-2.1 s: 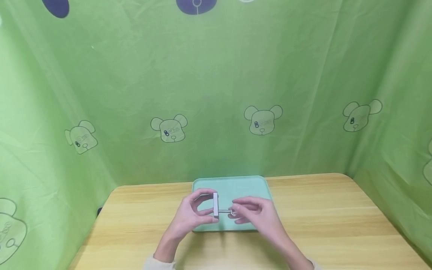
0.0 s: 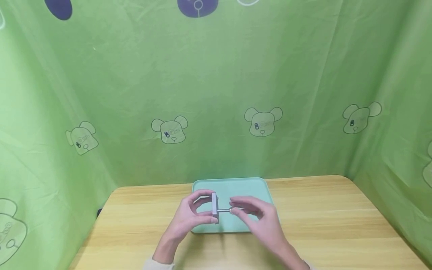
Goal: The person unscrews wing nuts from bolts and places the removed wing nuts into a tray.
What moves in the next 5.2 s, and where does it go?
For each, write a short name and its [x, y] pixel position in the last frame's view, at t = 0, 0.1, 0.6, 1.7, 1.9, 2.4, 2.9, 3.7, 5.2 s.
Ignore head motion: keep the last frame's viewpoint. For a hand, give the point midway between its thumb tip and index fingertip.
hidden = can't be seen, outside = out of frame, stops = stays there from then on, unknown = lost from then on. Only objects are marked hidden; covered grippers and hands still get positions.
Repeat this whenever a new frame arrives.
square metal plate with bolt: [215, 206] [215, 206] [219, 210] [216, 208] [216, 208] [215, 206] [217, 208] [213, 205] [238, 252]
left hand: [226, 206] [226, 206] [229, 209] [226, 205] [225, 205] [226, 206] [228, 208] [224, 202] [245, 249]

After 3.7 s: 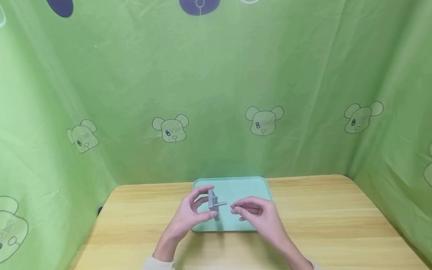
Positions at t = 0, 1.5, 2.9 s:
square metal plate with bolt: [213, 204] [238, 251] [232, 253]
left hand: [225, 201] [246, 248] unknown

